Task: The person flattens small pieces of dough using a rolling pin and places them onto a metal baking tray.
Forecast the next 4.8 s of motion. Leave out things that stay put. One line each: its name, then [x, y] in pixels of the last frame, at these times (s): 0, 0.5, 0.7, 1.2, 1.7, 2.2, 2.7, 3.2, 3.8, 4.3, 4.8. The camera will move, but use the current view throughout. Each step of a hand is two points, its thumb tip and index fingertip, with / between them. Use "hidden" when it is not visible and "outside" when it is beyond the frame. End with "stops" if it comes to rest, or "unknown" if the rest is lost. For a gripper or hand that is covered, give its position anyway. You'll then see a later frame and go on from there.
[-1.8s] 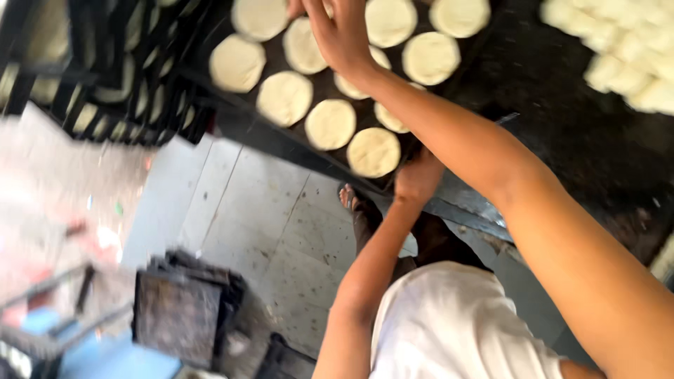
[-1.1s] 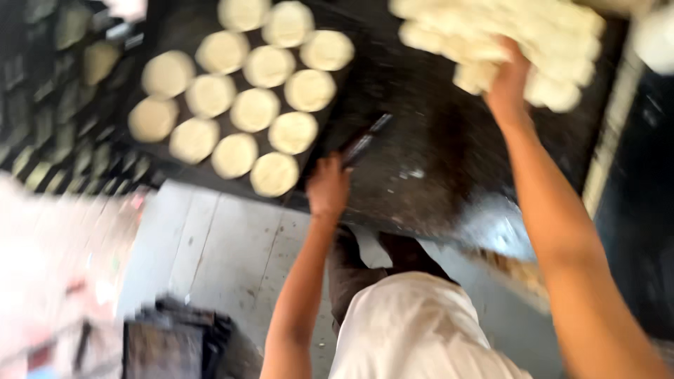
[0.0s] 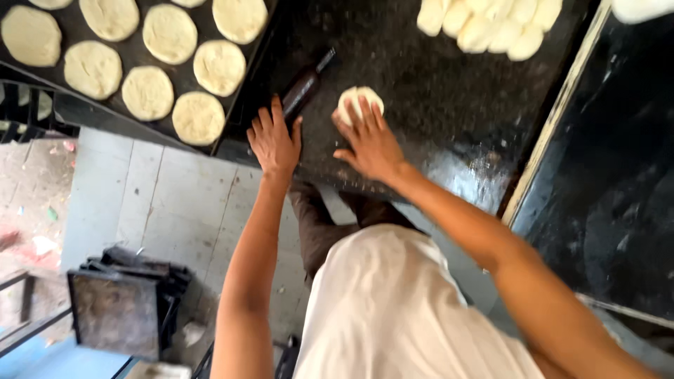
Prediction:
dark wooden rolling pin: [300, 93] [360, 82] [344, 119] [327, 118] [312, 118] [308, 91] [307, 89] [311, 83] [353, 96] [331, 92] [310, 88]
small dough piece: [360, 105] [356, 88] [356, 88] [251, 75] outside outside stops
small dough piece: hidden hidden hidden hidden hidden [480, 33] [378, 86] [358, 99] [357, 89] [307, 83] hidden
left hand: [300, 114]/[276, 93] [352, 94]/[332, 65] [335, 133]/[328, 103] [302, 115]/[285, 98] [314, 125]/[305, 105] [300, 111]/[280, 89] [297, 114]/[275, 95] [314, 107]/[287, 87] [346, 99]/[325, 72] [309, 105]/[289, 85] [313, 114]/[298, 91]
right hand: [332, 147]/[335, 98] [391, 49]/[390, 40] [384, 80]/[385, 63] [254, 48]/[262, 52] outside [478, 45]/[485, 7] [385, 99]/[380, 69] [329, 147]/[347, 88] [380, 61]/[381, 50] [296, 57]/[295, 56] unknown

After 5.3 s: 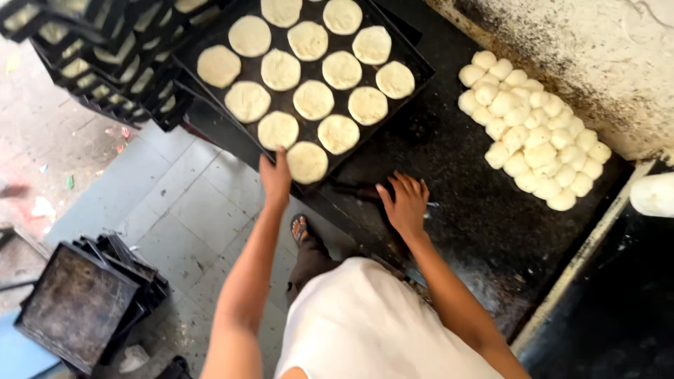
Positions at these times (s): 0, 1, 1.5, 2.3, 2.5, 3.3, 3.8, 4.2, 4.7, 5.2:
dark wooden rolling pin: [363, 192] [376, 179] [370, 177] [391, 162] [387, 162] [415, 166] [424, 186] [388, 172] [403, 177] [406, 154]
metal baking tray with dough rounds: [307, 72] outside hidden hidden hidden hidden hidden hidden hidden hidden
small dough piece: hidden hidden hidden [458, 187] [452, 168] [459, 178] [459, 178] [422, 190] [325, 141] [325, 141]
left hand: [281, 149]/[275, 159] outside [254, 100]/[253, 85] [379, 179]/[376, 153] [377, 178]/[372, 151] [405, 175]/[398, 153] [413, 197]/[419, 170] [381, 183]/[372, 162] [374, 194]/[373, 178] [390, 168]/[386, 144]
right hand: [378, 189]/[390, 179] [389, 166]/[397, 168] [387, 166]/[396, 168] [438, 217]/[437, 196] [445, 175]/[443, 156] [439, 172]/[443, 163] [459, 178]/[462, 170] [408, 171]/[409, 169] [337, 138]/[339, 142] [503, 144]/[523, 125]

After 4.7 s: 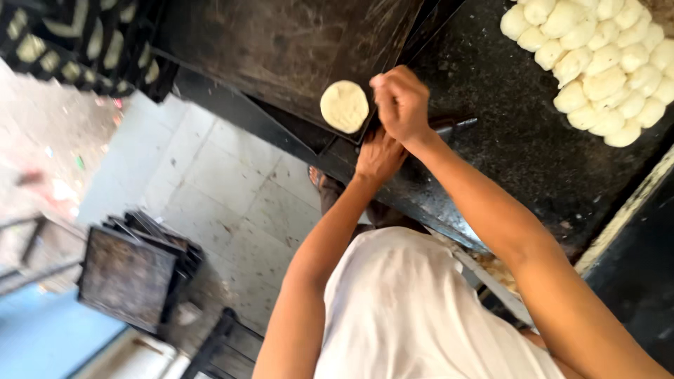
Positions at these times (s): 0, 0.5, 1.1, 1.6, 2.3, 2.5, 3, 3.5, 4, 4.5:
dark wooden rolling pin: [437, 127] [441, 101] [436, 94] [433, 90] [446, 107] [460, 129] [428, 120] [416, 130] [441, 126] [411, 136]
small dough piece: hidden [585, 70] [485, 133] [464, 117] [475, 133] [475, 133] [475, 133] [366, 51] stops
left hand: [404, 150]/[402, 131] [422, 120]/[416, 91] [420, 118]/[414, 89] [415, 116]/[409, 87] [441, 118]/[423, 98] [454, 135]/[437, 109] [426, 145]/[416, 121] [412, 139]/[398, 116] [411, 147]/[405, 120] [408, 146]/[400, 121]
right hand: [363, 99]/[365, 103] [564, 76]/[594, 48] [483, 148]/[497, 118] [464, 129]/[469, 104] [469, 118]/[472, 110] [504, 100]/[503, 93] [489, 114]/[509, 100] [388, 57]/[383, 63] [356, 85]/[360, 62] [368, 56]/[343, 40]

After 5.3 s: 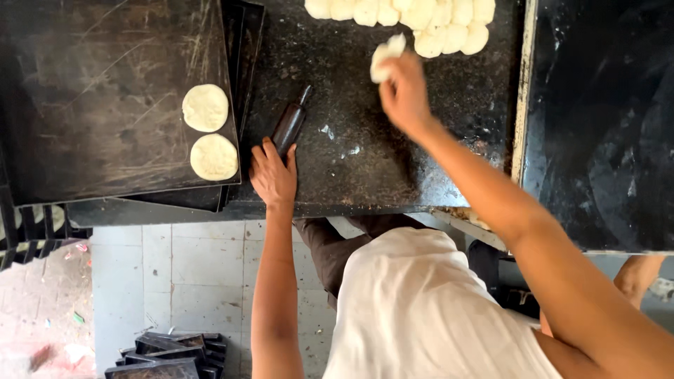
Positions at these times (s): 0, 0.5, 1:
dark wooden rolling pin: [289, 127] [286, 123] [297, 101]
small dough piece: [385, 59] [329, 83] [335, 116]
left hand: [293, 144]/[265, 138] [291, 142]/[263, 135] [303, 124]/[278, 116]
right hand: [384, 81]/[380, 72] [335, 88]/[323, 75] [325, 146]/[324, 117]

